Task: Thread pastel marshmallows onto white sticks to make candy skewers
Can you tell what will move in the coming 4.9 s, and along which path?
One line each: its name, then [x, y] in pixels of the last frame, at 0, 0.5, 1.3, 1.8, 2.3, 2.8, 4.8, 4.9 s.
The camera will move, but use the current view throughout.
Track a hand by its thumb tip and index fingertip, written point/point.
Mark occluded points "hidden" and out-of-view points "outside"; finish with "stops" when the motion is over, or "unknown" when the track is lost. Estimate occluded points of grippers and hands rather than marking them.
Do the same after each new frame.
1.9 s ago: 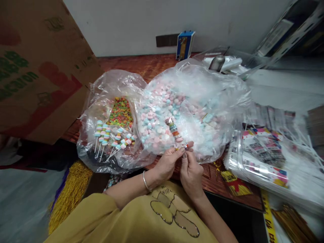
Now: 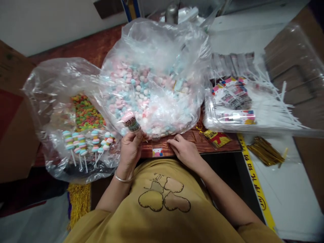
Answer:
wrapped marshmallow skewer: [132, 124] [141, 125] [165, 124] [164, 119] [163, 117] [160, 115] hidden hidden
left hand: [142, 134]/[142, 135] [140, 133]/[142, 136] [153, 134]/[157, 130] [156, 129]/[157, 128] [160, 128]/[161, 128] [157, 129]/[161, 131] [10, 224]/[34, 203] [28, 207]/[46, 192]
right hand: [171, 145]/[168, 144] [172, 141]/[170, 143] [158, 134]/[158, 133] [160, 133]/[161, 131] [163, 128]/[161, 131] [161, 132]/[158, 131] unknown

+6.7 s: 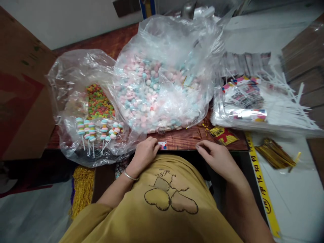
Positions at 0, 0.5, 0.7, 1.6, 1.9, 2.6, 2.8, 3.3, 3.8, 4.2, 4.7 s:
clear printed candy wrapper: [162, 144] [155, 127] [153, 123] [149, 126] [151, 127] [148, 125] [147, 126] [151, 128] [153, 127] [154, 124] [151, 127]
left hand: [160, 145]/[158, 147] [156, 128]/[155, 132] [154, 125]/[154, 128] [150, 124]/[150, 127] [144, 122]/[145, 125] [140, 119]/[146, 126] [139, 120]/[146, 126] [146, 121]/[148, 128] [151, 123]/[152, 128] [156, 126]/[155, 120] [149, 121]/[149, 125]
right hand: [196, 148]/[195, 150] [173, 138]/[172, 131] [166, 133]/[168, 124] [156, 126]/[158, 128] [159, 126]/[162, 133] [155, 130]/[158, 123] [153, 132]/[153, 125] [155, 129]/[158, 137] [161, 125]/[164, 135] [161, 127]/[156, 125] [156, 132]/[152, 126]

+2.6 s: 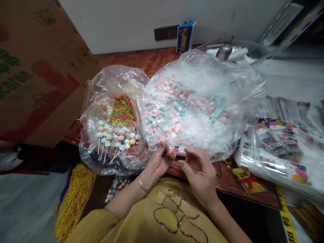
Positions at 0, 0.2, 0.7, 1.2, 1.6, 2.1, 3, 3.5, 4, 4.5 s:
clear printed candy wrapper: [171, 149] [171, 150] [174, 153] [176, 152] [177, 149] [174, 152] [110, 162] [62, 184] [109, 148] [139, 135]
pastel marshmallow skewer: [100, 130] [100, 130] [100, 130] [100, 130] [100, 130] [100, 130] [100, 130] [100, 133] [140, 137] [162, 144]
left hand: [165, 141]/[166, 148] [165, 142]/[167, 148] [172, 146]/[168, 151] [177, 150]/[174, 153] [182, 155]/[178, 145] [174, 146]/[171, 148] [104, 157]/[107, 161] [56, 180]/[63, 183] [102, 142]/[103, 148] [135, 129]/[135, 133]
right hand: [181, 159]/[184, 152] [178, 161]/[180, 154] [179, 156]/[179, 166] [187, 155]/[187, 165] [186, 156]/[181, 153] [182, 162]/[179, 155] [133, 156]/[129, 153] [93, 149]/[95, 153] [157, 157]/[151, 151] [192, 168]/[181, 159]

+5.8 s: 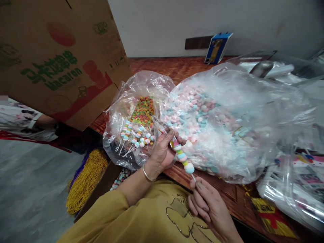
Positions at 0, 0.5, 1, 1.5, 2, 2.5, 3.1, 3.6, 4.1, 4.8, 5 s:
clear printed candy wrapper: [165, 132] [172, 136] [181, 138] [184, 137] [189, 126] [186, 131] [187, 132] [196, 135] [197, 136] [192, 134] [194, 133]
pastel marshmallow skewer: [181, 156] [184, 153] [189, 154] [191, 152] [197, 150] [192, 150] [194, 149] [201, 151] stops
left hand: [176, 130]/[174, 133] [181, 131]/[179, 136] [185, 133]/[188, 140] [187, 135]/[193, 142] [188, 135]/[198, 136] [188, 126]/[191, 133] [193, 128]/[191, 127] [199, 134]/[203, 142] [200, 133]/[204, 134] [201, 130]/[201, 139] [199, 129]/[202, 139]
right hand: [197, 181]/[190, 188] [196, 180]/[193, 174] [199, 178]/[192, 182] [202, 175]/[194, 180] [203, 174]/[195, 176] [199, 173]/[197, 168] [200, 171]/[200, 167] [205, 169]/[197, 174] [208, 172]/[202, 173] [204, 172]/[203, 168] [206, 172]/[203, 171]

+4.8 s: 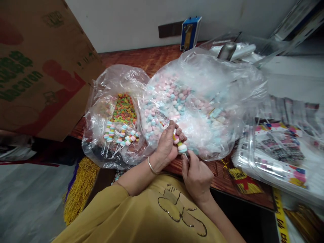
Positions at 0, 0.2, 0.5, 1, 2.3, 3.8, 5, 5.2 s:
clear printed candy wrapper: [168, 124] [169, 122] [175, 121] [177, 122] [177, 130] [179, 122] [176, 122] [173, 124]
pastel marshmallow skewer: [177, 140] [178, 139] [180, 137] [182, 138] [184, 141] [184, 136] [180, 131] [178, 134]
left hand: [174, 119]/[177, 128] [172, 118]/[178, 127] [177, 121]/[184, 131] [177, 113]/[182, 117] [176, 122]/[177, 126] [183, 123]/[188, 129] [186, 121]/[186, 122] [182, 115]/[181, 119]
right hand: [184, 158]/[184, 153] [185, 157]/[184, 157] [187, 152]/[184, 159] [189, 155]/[186, 160] [192, 160]/[190, 162] [193, 156]/[185, 161] [191, 157]/[187, 153] [191, 160]/[190, 154]

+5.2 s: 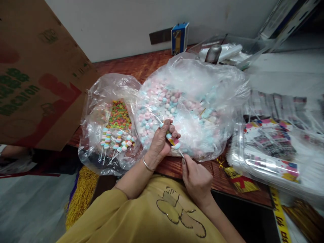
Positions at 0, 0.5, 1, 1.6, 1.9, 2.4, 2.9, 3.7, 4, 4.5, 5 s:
clear printed candy wrapper: [163, 127] [167, 131] [170, 131] [175, 126] [175, 127] [179, 127] [170, 131] [172, 131] [173, 132] [177, 134] [174, 132]
pastel marshmallow skewer: [170, 136] [172, 140] [174, 136] [180, 133] [179, 133] [182, 135] [175, 137] [178, 139] [177, 139] [179, 140] [177, 138]
left hand: [170, 118]/[171, 122] [168, 120]/[175, 127] [174, 124]/[179, 129] [183, 134]/[186, 127] [180, 134]/[185, 125] [181, 133]/[184, 126] [176, 129]/[177, 129] [179, 131]/[180, 132] [181, 129]/[178, 136] [185, 129]/[182, 133] [180, 125]/[178, 129]
right hand: [184, 162]/[183, 155] [186, 157]/[182, 164] [186, 157]/[183, 156] [193, 153]/[186, 157] [194, 155]/[186, 160] [188, 156]/[184, 159] [185, 158]/[181, 160] [189, 159]/[187, 148] [185, 161]/[186, 143] [187, 158]/[183, 143] [187, 154]/[187, 147]

